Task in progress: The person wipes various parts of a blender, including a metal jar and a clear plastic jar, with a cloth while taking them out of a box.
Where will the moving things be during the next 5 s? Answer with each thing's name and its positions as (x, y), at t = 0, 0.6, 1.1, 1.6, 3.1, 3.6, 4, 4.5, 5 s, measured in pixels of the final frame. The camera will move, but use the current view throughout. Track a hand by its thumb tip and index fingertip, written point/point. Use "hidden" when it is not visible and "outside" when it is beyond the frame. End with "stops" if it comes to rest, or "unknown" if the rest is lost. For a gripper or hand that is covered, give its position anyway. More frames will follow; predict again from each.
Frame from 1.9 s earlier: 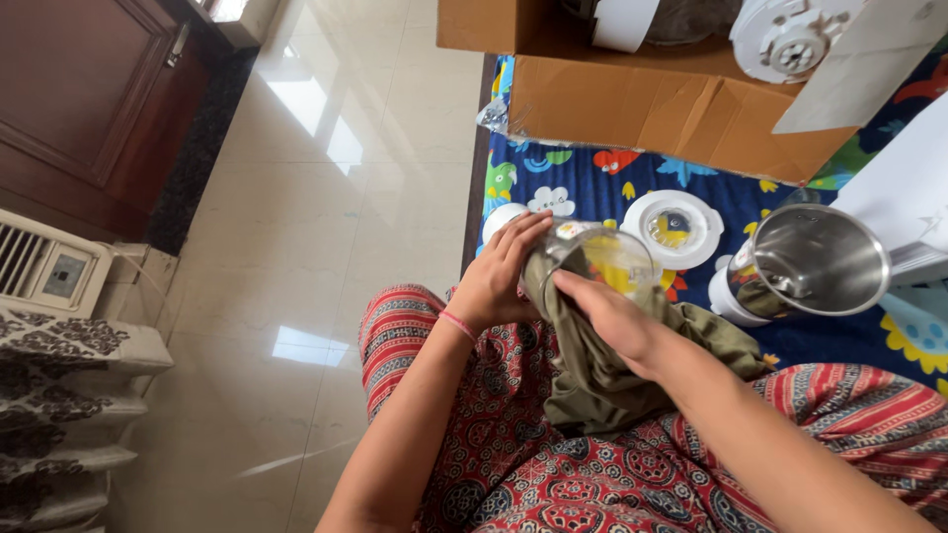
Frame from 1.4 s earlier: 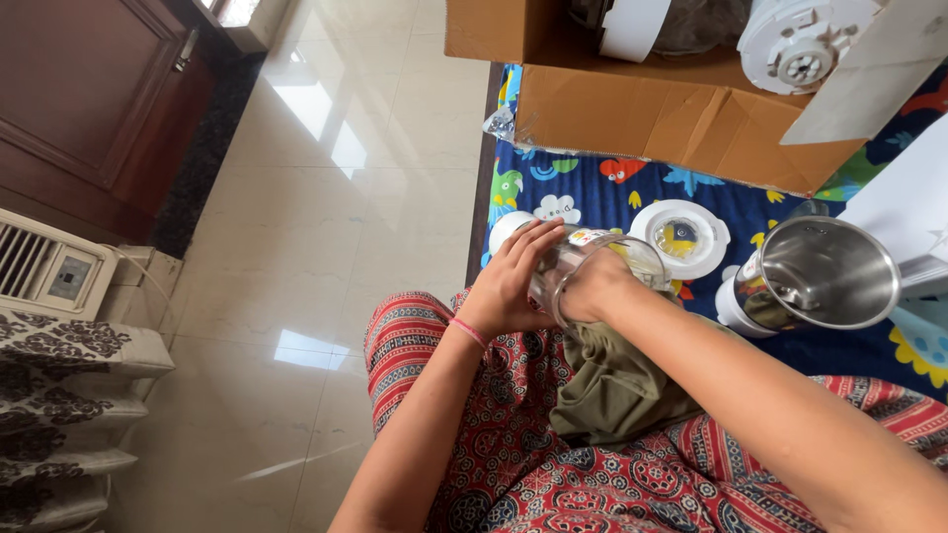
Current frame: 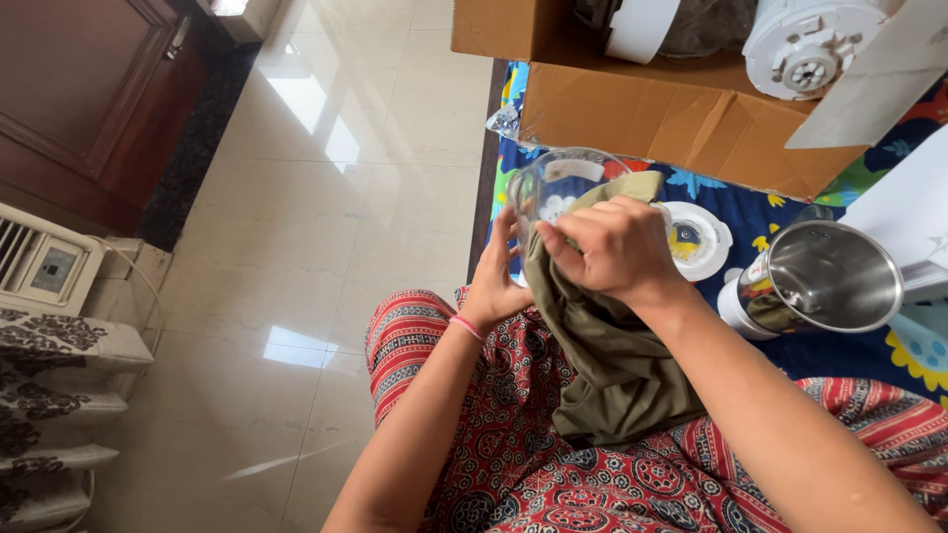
olive green cloth: (615, 341) (621, 327) (627, 351) (623, 359) (639, 355) (627, 358) (684, 355) (667, 346) (658, 402)
clear plastic blender jar: (563, 207) (554, 207) (566, 225) (569, 217) (649, 203) (629, 223) (682, 237) (749, 275) (772, 306)
left hand: (557, 282)/(517, 198) (559, 271)/(505, 200) (558, 294)/(516, 205) (546, 262)/(504, 222) (596, 195)/(612, 164) (594, 213)/(608, 174) (641, 219)/(631, 200) (682, 268)/(684, 223) (738, 313)/(750, 259)
right hand: (537, 228)/(577, 243) (585, 265)/(630, 221) (642, 222)/(640, 221) (619, 274)/(618, 275) (692, 271)/(692, 248) (695, 247)/(679, 229) (792, 332)/(806, 305) (727, 286)/(723, 238) (648, 324)/(644, 299)

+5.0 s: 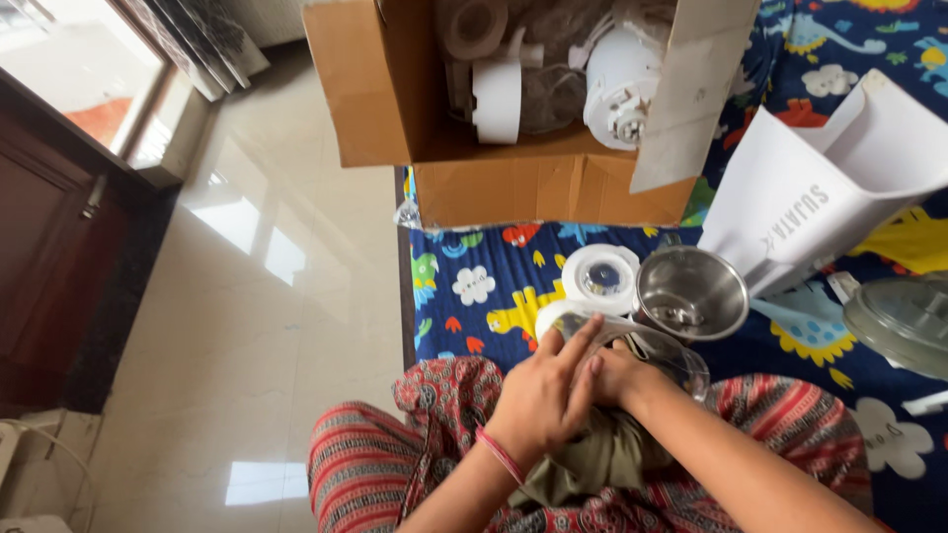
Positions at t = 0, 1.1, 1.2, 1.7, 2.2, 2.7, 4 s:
olive green cloth: (592, 452) (555, 420) stops
clear plastic blender jar: (622, 352) (540, 262) (550, 239) (937, 230) (888, 328) (809, 344) (809, 344)
white blender motor base: (622, 89) (622, 89) (622, 89) (622, 89) (622, 89) (622, 89) (600, 88)
brown cardboard box: (541, 101) (541, 101) (541, 101) (541, 101) (541, 101) (541, 101) (551, 82)
left hand: (595, 365)/(596, 314) (472, 257)/(469, 274) (481, 235)/(484, 241) outside (900, 341)/outside (852, 362)/(889, 279) (578, 122)/(547, 119)
right hand: (562, 379)/(554, 355) (568, 334)/(575, 250) (582, 327)/(593, 250) outside outside outside (709, 135)/(697, 146)

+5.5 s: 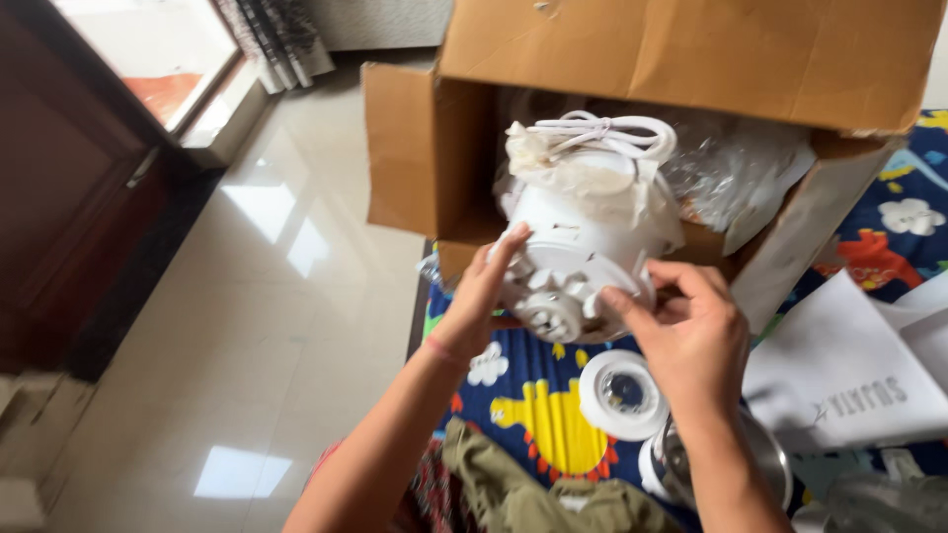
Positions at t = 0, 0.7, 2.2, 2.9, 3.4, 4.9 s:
olive green cloth: (548, 496) (548, 496) (656, 465) outside (530, 519) outside
white blender motor base: (585, 237) (508, 379) (496, 381) (497, 378) (497, 364) (503, 390)
left hand: (518, 233)/(521, 239) (475, 413)/(431, 354) (515, 443)/(438, 326) (505, 445)/(447, 330) (480, 424)/(451, 329) (486, 444)/(487, 421)
right hand: (611, 295)/(649, 267) (559, 393)/(573, 386) (627, 529)/(665, 493) (501, 524)/(515, 492) (463, 446)/(490, 442) (503, 532)/(520, 496)

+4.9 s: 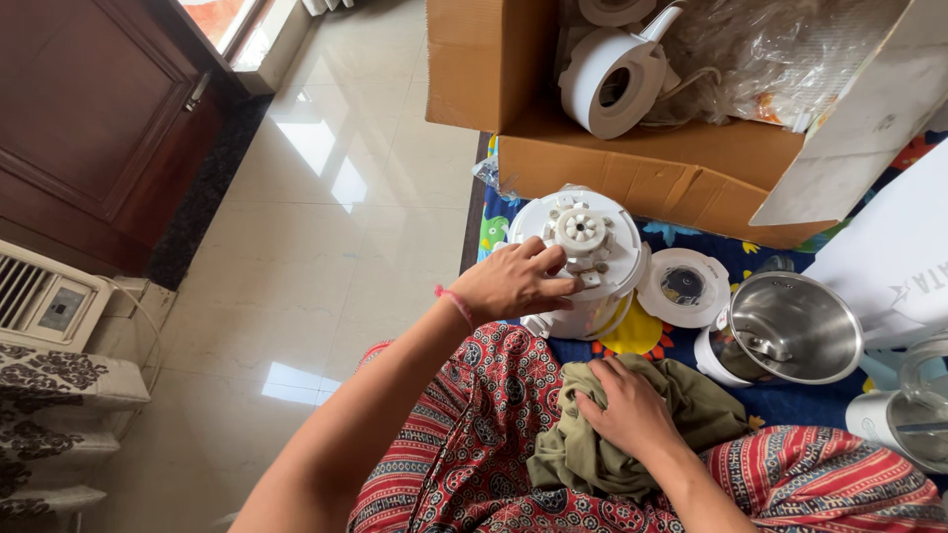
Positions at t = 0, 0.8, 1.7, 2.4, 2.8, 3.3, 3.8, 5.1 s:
olive green cloth: (622, 425) (611, 431) (587, 403) (582, 406) (597, 393) (605, 382) (606, 378) (589, 393)
white blender motor base: (581, 264) (569, 264) (565, 253) (562, 252) (563, 254) (560, 254) (562, 253) (552, 249)
left hand: (568, 305)/(569, 285) (548, 290)/(545, 283) (545, 279)/(536, 271) (539, 298)/(538, 275) (549, 304)/(539, 277) (552, 302)/(541, 280) (557, 305)/(546, 284) (549, 310)/(532, 276)
right hand: (577, 394)/(592, 367) (568, 383)/(581, 371) (556, 317)/(568, 280) (568, 312)/(570, 280) (613, 301)/(633, 286) (598, 272)/(623, 251) (598, 272)/(625, 249) (593, 296)/(593, 271)

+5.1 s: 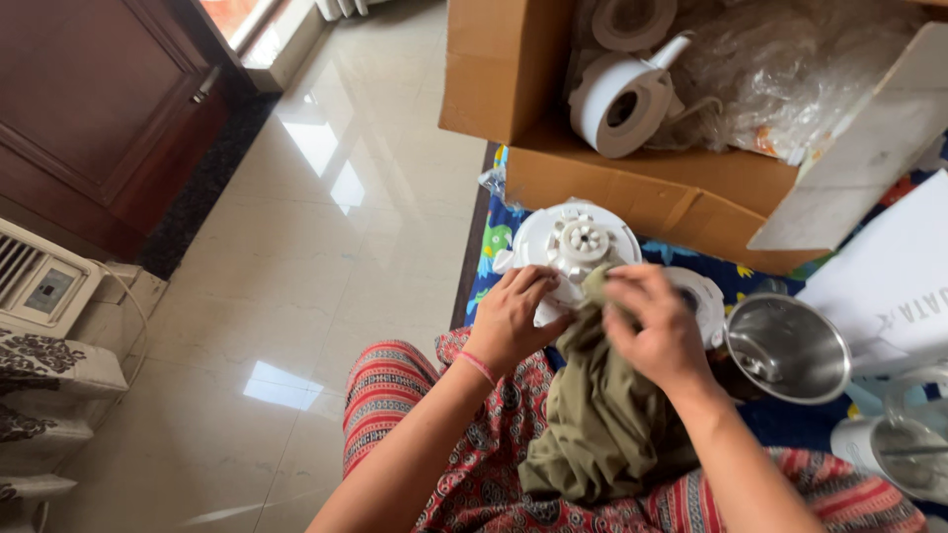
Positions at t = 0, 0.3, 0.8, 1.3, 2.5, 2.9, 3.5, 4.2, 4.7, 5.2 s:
olive green cloth: (604, 400) (600, 403) (587, 384) (559, 367) (632, 336) (616, 356) (606, 378) (611, 371) (612, 360) (624, 357)
left hand: (568, 315)/(554, 280) (560, 319)/(561, 284) (552, 307)/(512, 238) (537, 305)/(525, 256) (620, 254)/(570, 182) (605, 258)/(567, 187) (616, 254)/(571, 193) (614, 252)/(569, 192) (614, 250)/(570, 197) (584, 220)/(562, 188)
right hand: (613, 304)/(615, 279) (586, 324)/(585, 279) (583, 286)/(599, 271) (499, 249)/(537, 203) (665, 197)/(677, 161) (620, 218)/(617, 206) (656, 277)/(656, 259) (660, 267)/(655, 258) (635, 236)/(618, 203) (685, 239)/(703, 205)

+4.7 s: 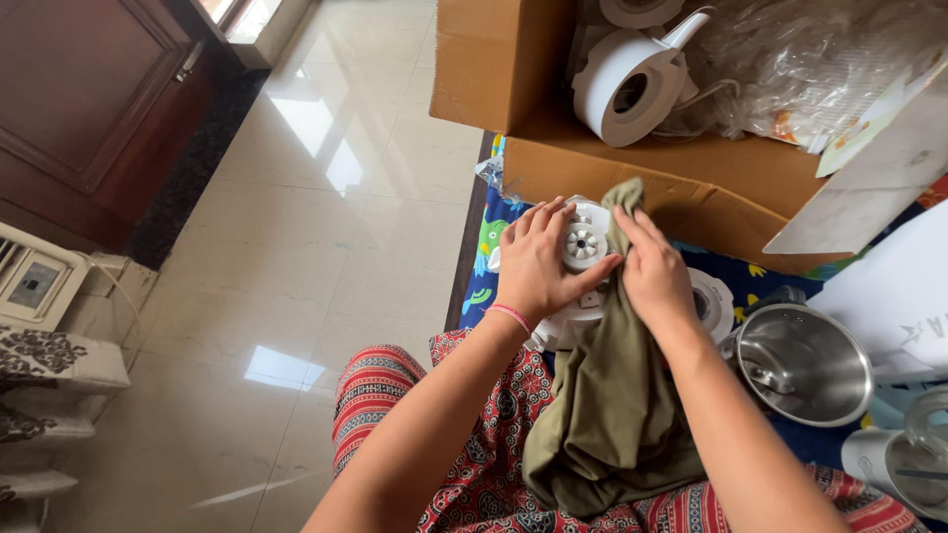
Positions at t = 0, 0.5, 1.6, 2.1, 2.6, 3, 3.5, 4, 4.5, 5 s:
olive green cloth: (610, 378) (623, 383) (592, 375) (623, 406) (615, 409) (618, 409) (603, 399) (618, 394) (594, 405) (585, 408)
white blender motor base: (578, 266) (581, 269) (571, 270) (592, 280) (590, 274) (593, 275) (589, 268) (588, 263) (584, 270) (572, 266)
left hand: (613, 264)/(566, 204) (581, 232)/(557, 195) (585, 239)/(543, 188) (594, 241)/(576, 215) (598, 243)/(577, 215) (595, 237)/(577, 212) (594, 239)/(575, 211) (593, 234)/(576, 209) (593, 239)/(572, 212) (499, 232)/(501, 203)
right hand: (636, 244)/(618, 209) (691, 257)/(712, 219) (568, 233)/(582, 220) (698, 346)/(704, 328) (609, 327)/(629, 313) (660, 325)/(667, 307) (595, 318)/(630, 301) (590, 313)/(609, 282) (578, 310)/(603, 287) (623, 289)/(635, 295)

